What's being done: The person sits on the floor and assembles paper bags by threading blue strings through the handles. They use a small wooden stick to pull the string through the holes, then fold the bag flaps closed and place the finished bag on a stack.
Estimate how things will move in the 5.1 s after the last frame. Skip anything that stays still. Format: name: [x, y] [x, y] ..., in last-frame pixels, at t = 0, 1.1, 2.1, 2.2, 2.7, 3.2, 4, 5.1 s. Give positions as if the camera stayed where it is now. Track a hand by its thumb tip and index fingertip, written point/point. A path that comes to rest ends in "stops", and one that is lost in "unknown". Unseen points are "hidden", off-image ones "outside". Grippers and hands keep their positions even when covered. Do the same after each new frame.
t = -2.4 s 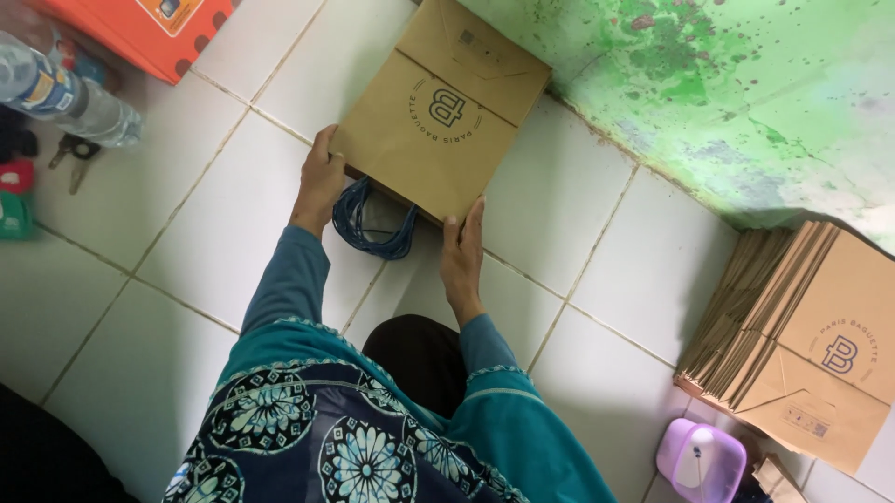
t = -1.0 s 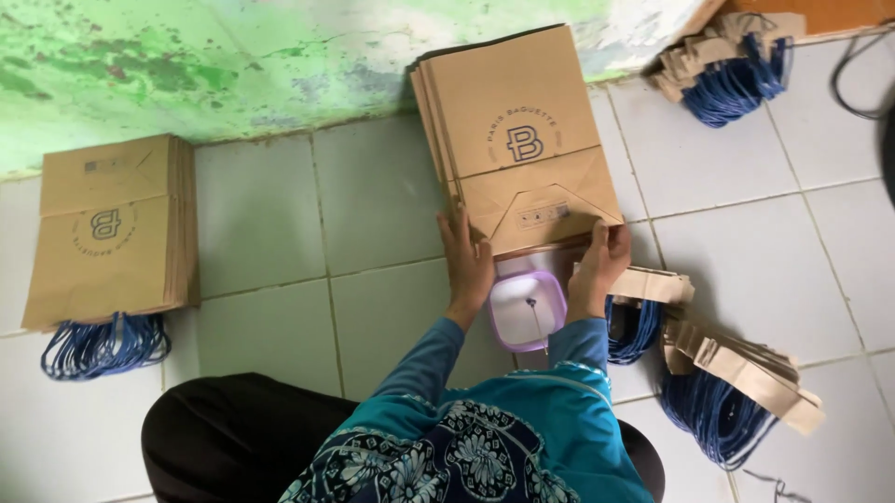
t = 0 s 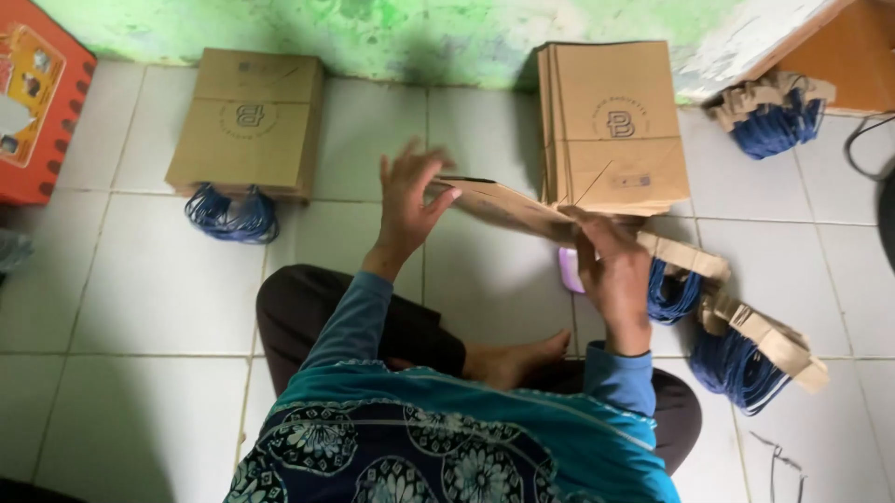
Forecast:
flat brown paper bag: [509, 207] [474, 235] stops
blue string handle with paper strip: hidden hidden [683, 265] [686, 265] [704, 261] [591, 257] [540, 297] [472, 290]
second blue string handle with paper strip: hidden hidden hidden hidden hidden [590, 261] [530, 314] [530, 314]
left hand: [463, 190]/[454, 165] [439, 264]/[427, 240] [637, 258]/[652, 239] [642, 257]/[655, 237] [664, 253]/[679, 234] [554, 278]/[547, 249] [511, 319]/[507, 291] [490, 294]/[506, 289]
right hand: [578, 228]/[558, 211] [545, 287]/[553, 268] [673, 310]/[678, 313] [679, 308]/[686, 311] [699, 308]/[706, 309] [628, 294]/[624, 292] [568, 328]/[571, 325] [598, 291]/[606, 289]

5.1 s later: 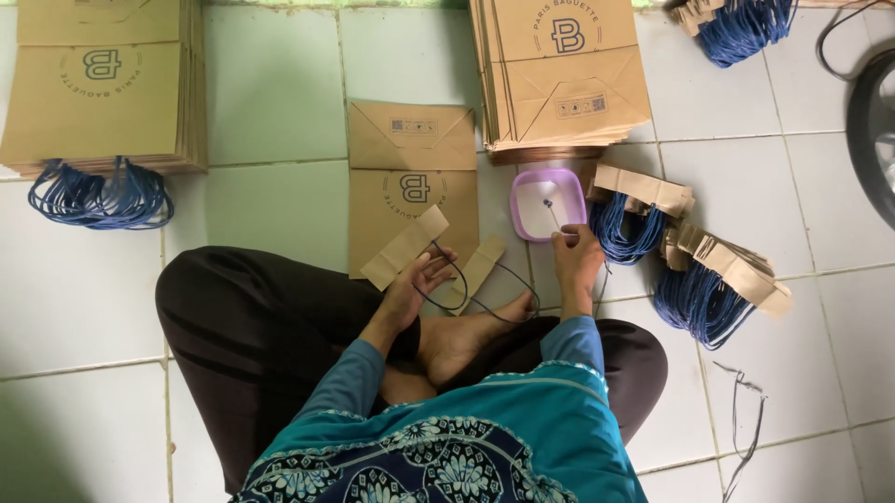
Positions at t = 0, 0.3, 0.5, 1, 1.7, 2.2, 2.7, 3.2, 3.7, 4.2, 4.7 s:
blue string handle with paper strip: [408, 251] [406, 249] [407, 249] [411, 251] [426, 255] stops
small wooden glue stick: [554, 218] [563, 214] [539, 224] [555, 221] [472, 251] [441, 267] [443, 263] [484, 244] [440, 269] [466, 255] [480, 243]
left hand: [428, 255]/[447, 246] [428, 254]/[445, 246] [429, 254]/[445, 244] [432, 259]/[452, 245] [444, 266]/[457, 246] stops
right hand: [554, 234]/[562, 231] [575, 231]/[575, 227] [554, 238]/[555, 237] [570, 243]/[573, 241] [494, 271]/[494, 267] [463, 279]/[464, 277] [465, 282]/[467, 278] [504, 270]/[503, 270] [459, 286]/[462, 283] [483, 281]/[484, 277] [502, 270]/[503, 266]

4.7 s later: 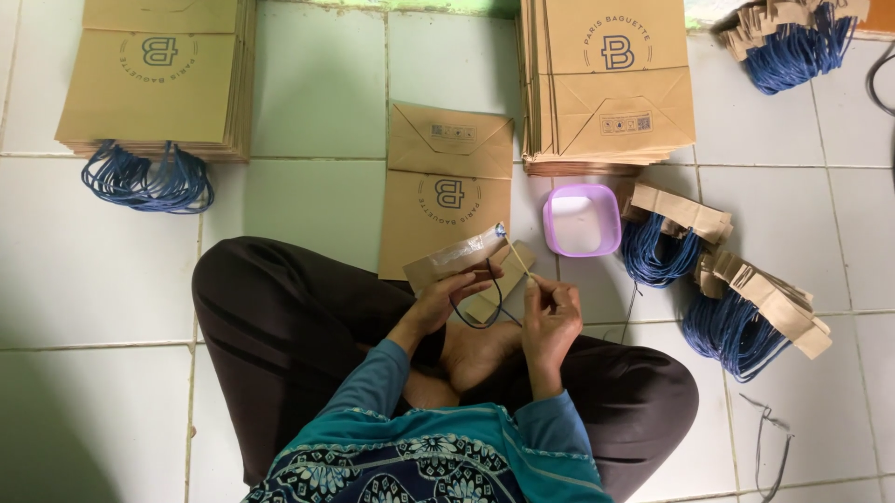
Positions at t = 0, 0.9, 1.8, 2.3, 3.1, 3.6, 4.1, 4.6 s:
small wooden glue stick: [516, 254] [451, 283] [507, 262] [513, 265] [505, 266] [516, 260] [469, 276] [440, 286]
left hand: [474, 275]/[490, 257] [475, 275]/[488, 257] [478, 288]/[490, 258] [471, 294]/[488, 253] [468, 294]/[490, 255] [470, 296]/[493, 259] [477, 291]/[494, 265] [473, 283]/[485, 258]
right hand: [535, 283]/[537, 279] [473, 301]/[471, 296] [529, 290]/[528, 284] [530, 292]/[532, 285] [520, 294]/[519, 287] [534, 291]/[533, 282] [487, 293]/[487, 287] [467, 306]/[463, 298]

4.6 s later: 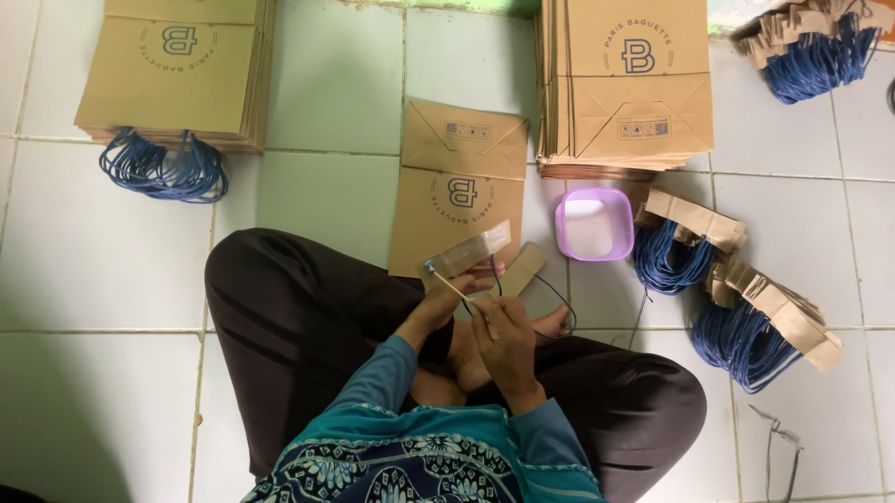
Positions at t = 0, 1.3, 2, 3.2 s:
small wooden glue stick: [450, 285] [466, 280] [466, 275] [472, 274]
right hand: [476, 307]/[473, 299] [497, 293]/[497, 293] [488, 296]/[487, 290] [491, 297]/[492, 294]

